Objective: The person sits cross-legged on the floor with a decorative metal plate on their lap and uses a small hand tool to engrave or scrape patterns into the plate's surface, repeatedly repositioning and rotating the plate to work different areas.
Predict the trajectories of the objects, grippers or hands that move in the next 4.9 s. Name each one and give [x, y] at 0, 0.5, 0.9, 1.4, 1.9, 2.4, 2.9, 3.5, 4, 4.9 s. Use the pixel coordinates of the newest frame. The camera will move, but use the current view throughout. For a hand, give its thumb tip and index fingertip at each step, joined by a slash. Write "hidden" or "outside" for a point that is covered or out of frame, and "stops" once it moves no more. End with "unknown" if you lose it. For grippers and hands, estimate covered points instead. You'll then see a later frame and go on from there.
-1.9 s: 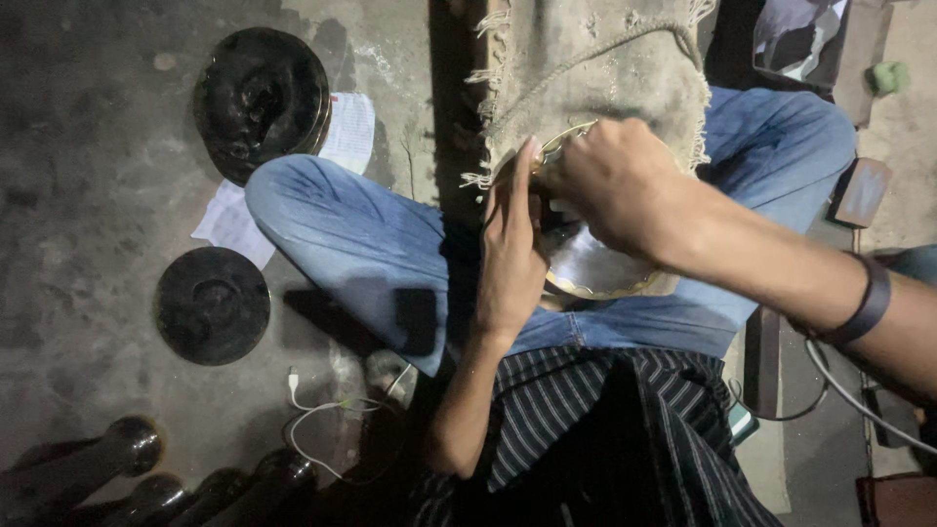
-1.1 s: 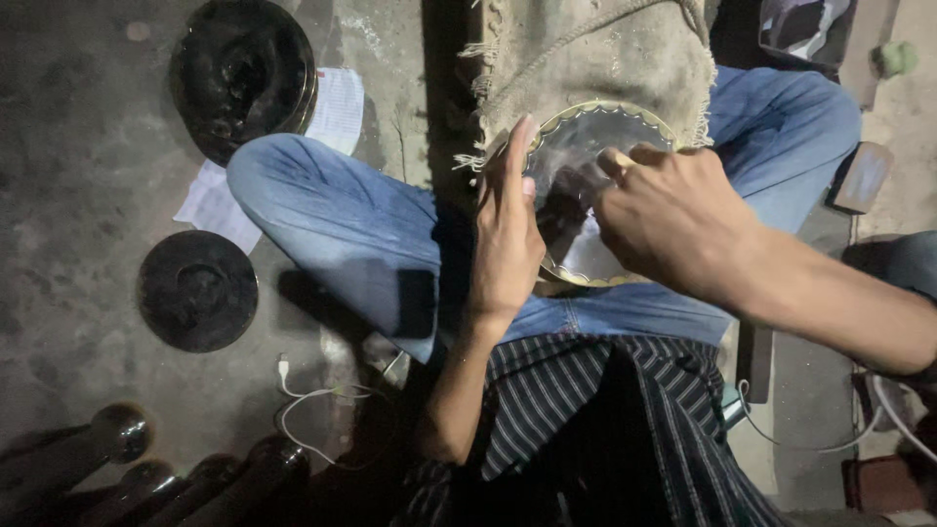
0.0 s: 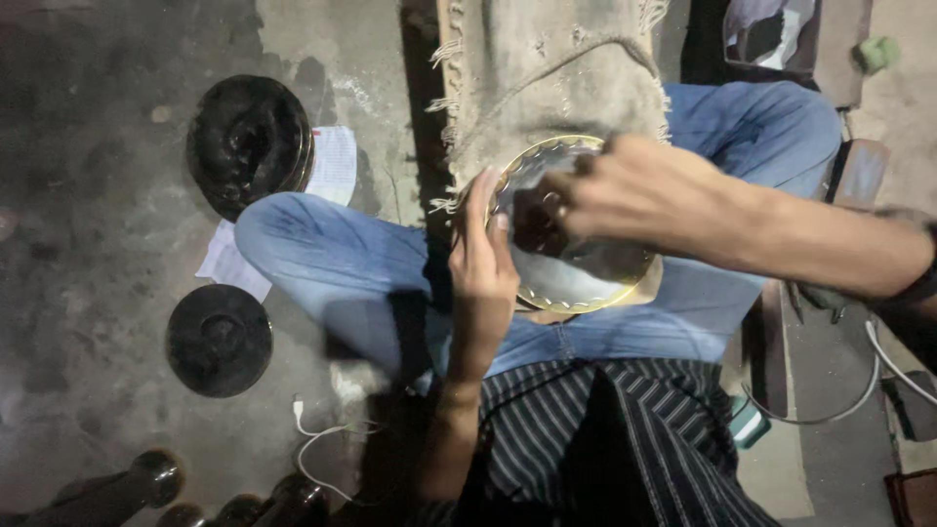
black metal plate with brass rim: [571, 224] [589, 228] [573, 229] [244, 108] [233, 139] [241, 145] stops
black metal plate with brass rim: [218, 340] [218, 340] [218, 340] [218, 340] [218, 340] [218, 340] [219, 335] [131, 320] [513, 221] [565, 223]
metal divider compass: [564, 220] [744, 59] [708, 79] [716, 74] [699, 86] [704, 86] [705, 88] [717, 86] [755, 176] [614, 245]
left hand: [497, 221]/[482, 166] [499, 206]/[486, 172] [483, 195]/[469, 161] [154, 118]/[106, 110] [176, 165]/[103, 167] [201, 196]/[158, 178] [216, 315]/[158, 303] [46, 349]/[16, 340] [440, 189]/[442, 187] [583, 252]/[515, 167]
right hand: [597, 187]/[579, 176] [731, 73]/[742, 85] [694, 86]/[705, 96] [709, 75]/[719, 89] [682, 80]/[694, 92] [686, 86]/[698, 97] [686, 89]/[696, 100] [700, 85]/[710, 97] [726, 188]/[760, 162] [611, 265]/[621, 228]

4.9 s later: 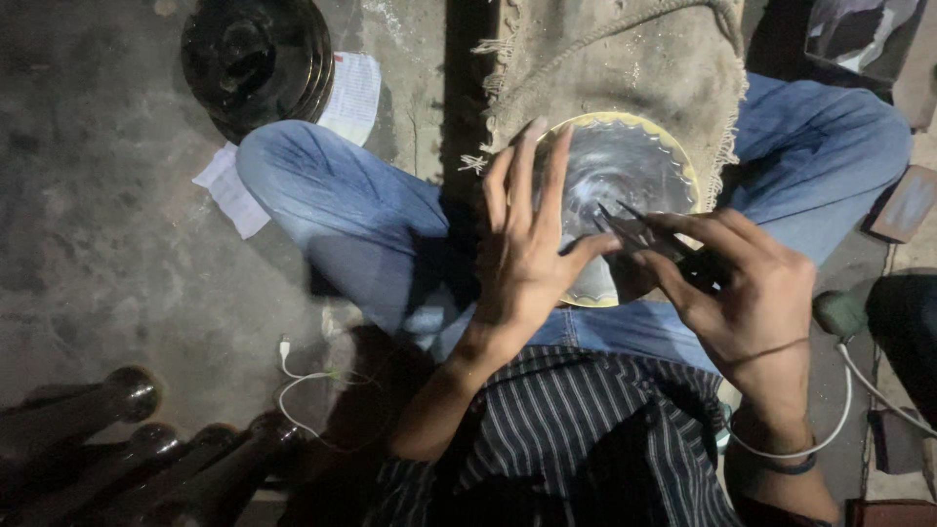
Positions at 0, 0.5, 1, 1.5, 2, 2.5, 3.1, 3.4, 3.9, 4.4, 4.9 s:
black metal plate with brass rim: [608, 206] [608, 208] [604, 206] [605, 206] [601, 210] [604, 221] [591, 232] [579, 228] [607, 212] [627, 217] [614, 216]
metal divider compass: [651, 239] [651, 236] [647, 234] [647, 232] [629, 212] [622, 183] [558, 195] [580, 183] [690, 235] [693, 227] [655, 236]
left hand: [612, 240]/[561, 133] [613, 234]/[547, 124] [609, 236]/[546, 125] [609, 232]/[548, 126] [609, 228]/[553, 126] [533, 202]/[526, 140] [516, 204]/[497, 150] [499, 196]/[488, 150] [573, 195]/[554, 131] [595, 205]/[591, 130] [620, 237]/[588, 134]
right hand: [643, 259]/[663, 221] [637, 253]/[652, 217] [630, 252]/[645, 220] [631, 256]/[647, 219] [638, 238]/[631, 198] [652, 197]/[667, 170] [585, 193]/[591, 184] [608, 205]/[623, 190] [685, 248]/[711, 212] [673, 245]/[689, 205] [650, 256]/[652, 222]

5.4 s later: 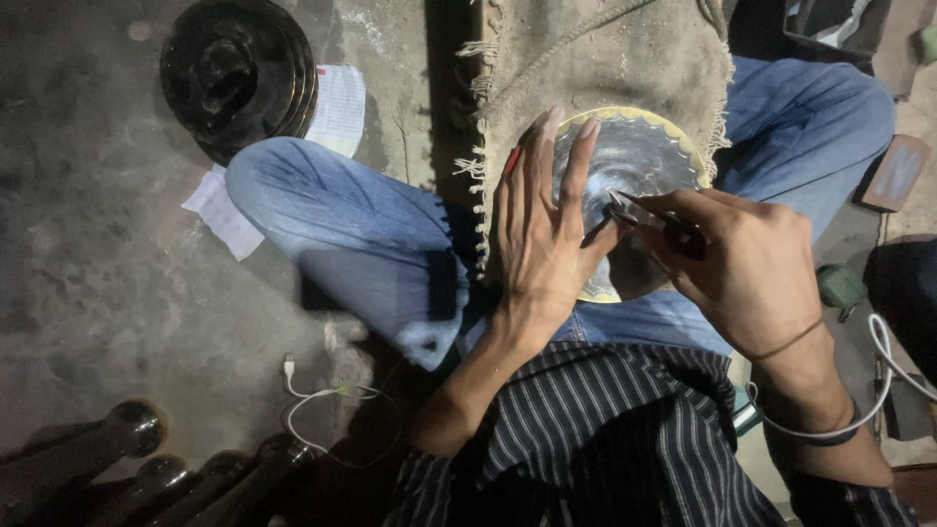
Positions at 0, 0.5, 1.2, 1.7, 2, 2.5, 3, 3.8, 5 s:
black metal plate with brass rim: [616, 203] [617, 203] [617, 202] [614, 205] [616, 206] [607, 212] [602, 216] [609, 211] [613, 212]
metal divider compass: [654, 221] [655, 220] [650, 219] [617, 186] [611, 185] [615, 191] [596, 207] [593, 217] [629, 198]
left hand: [626, 225]/[584, 126] [625, 224]/[585, 127] [616, 228]/[581, 127] [563, 201]/[560, 128] [532, 199]/[520, 131] [524, 193]/[508, 133] [510, 182]/[495, 133] [524, 190]/[483, 144] [526, 190]/[492, 141]
right hand: [645, 241]/[654, 207] [647, 244]/[656, 209] [642, 243]/[657, 217] [663, 202]/[664, 188] [660, 176]/[673, 162] [655, 198]/[659, 181] [611, 181]/[599, 164] [629, 262]/[629, 238] [661, 196]/[633, 176]

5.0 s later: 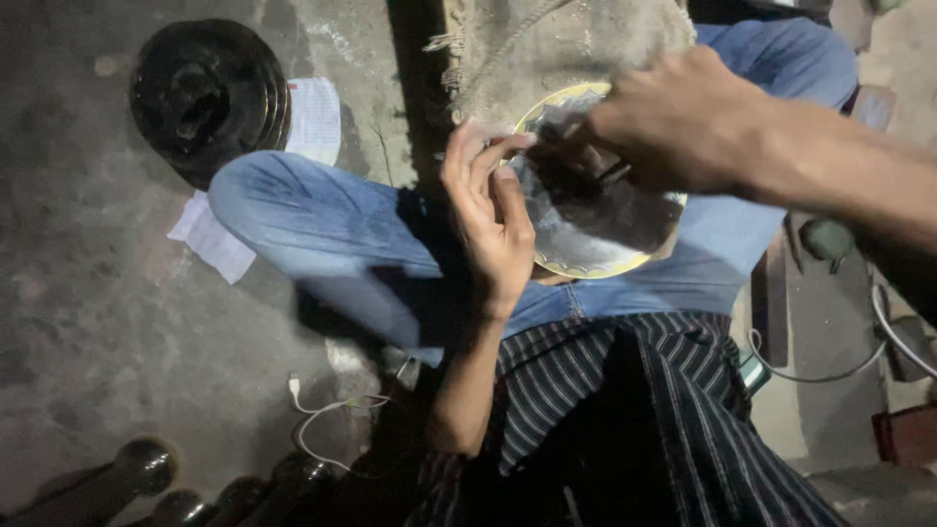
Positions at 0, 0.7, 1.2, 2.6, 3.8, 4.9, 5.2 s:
metal divider compass: [608, 168] [670, 166] [723, 163] [792, 269] hidden hidden hidden
pointed engraving chisel: hidden hidden hidden hidden hidden [809, 135] [771, 151]
left hand: [506, 171]/[467, 125] [475, 182]/[422, 156] [498, 179]/[466, 157] [513, 176]/[494, 156] [524, 177]/[508, 158] [601, 151]/[570, 81] [577, 136]/[578, 66]
right hand: [639, 162]/[609, 146] [585, 230]/[612, 183] [702, 168]/[724, 149] [766, 281]/[802, 261] [803, 264]/[812, 244] [764, 155]/[793, 147] [697, 159]/[727, 160]

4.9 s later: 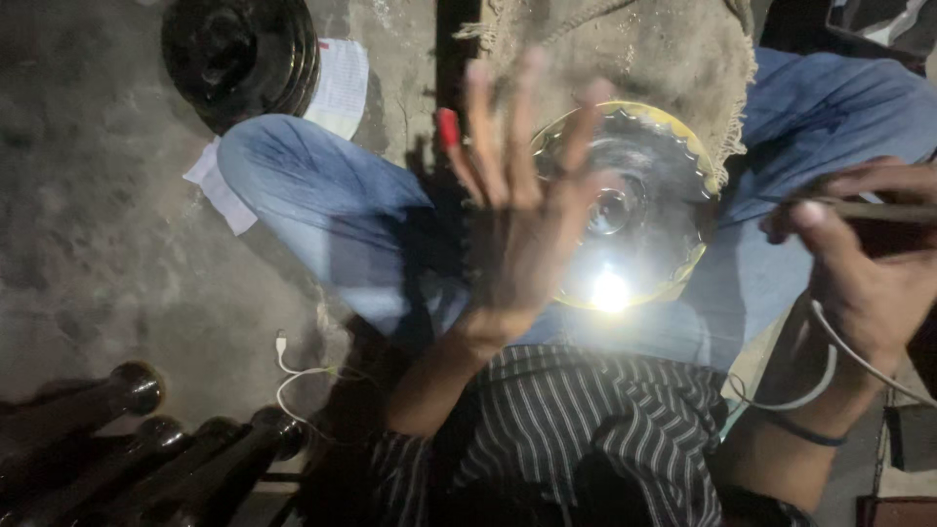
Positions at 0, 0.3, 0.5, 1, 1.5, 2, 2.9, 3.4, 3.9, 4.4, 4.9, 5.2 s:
pointed engraving chisel: [857, 209] [807, 221] [773, 211] [697, 210] [717, 199] [685, 207] [687, 205] [669, 200] [668, 191] [668, 192] [662, 189] [663, 186]
left hand: [619, 182]/[585, 109] [596, 160]/[603, 91] [584, 201]/[610, 122] [613, 229]/[572, 134] [555, 181]/[507, 161] [555, 180]/[523, 162] [547, 182]/[520, 171] [549, 174]/[518, 164] [556, 175]/[523, 163] [548, 173]/[519, 166] stops
right hand: [800, 220]/[834, 218] [722, 211]/[755, 219] [706, 212]/[739, 206] [661, 206]/[698, 202] [683, 198]/[754, 168] [655, 215]/[700, 184] [664, 205]/[707, 189] [639, 199]/[685, 153] [630, 197]/[642, 169] [622, 194]/[649, 178] [618, 198]/[629, 170] [619, 197]/[630, 177]

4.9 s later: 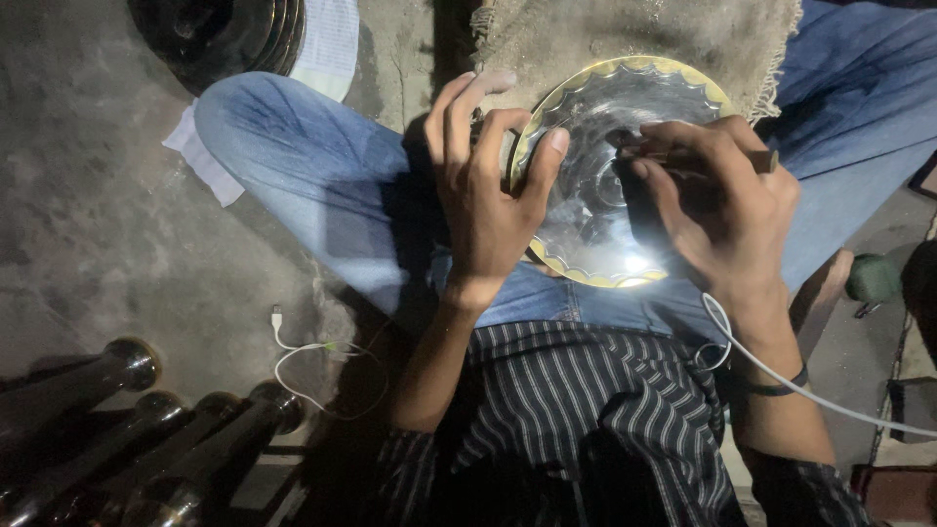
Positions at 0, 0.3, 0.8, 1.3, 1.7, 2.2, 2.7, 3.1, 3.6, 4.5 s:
black metal plate with brass rim: [624, 171] [624, 171] [625, 172] [624, 173] [625, 172] [637, 170] [641, 173] [643, 171] [638, 172] [631, 174]
pointed engraving chisel: [694, 152] [695, 149] [692, 154] [692, 156] [699, 158] [829, 167] [811, 208] [801, 217] [787, 237] [798, 224]
left hand: [562, 136]/[529, 128] [564, 136]/[531, 127] [563, 136]/[530, 129] [556, 136]/[529, 132] [554, 135]/[529, 133] [556, 138]/[528, 132] [559, 143]/[527, 133] [559, 141]/[529, 134] [552, 139]/[522, 131] [584, 119]/[563, 71]
right hand: [643, 163]/[658, 131] [644, 162]/[658, 138] [649, 170]/[650, 150] [648, 173]/[646, 155] [647, 174]/[655, 155] [855, 172]/[844, 161] [882, 186]/[819, 204] [858, 188]/[808, 201] [784, 178]/[772, 179] [749, 189]/[750, 197]

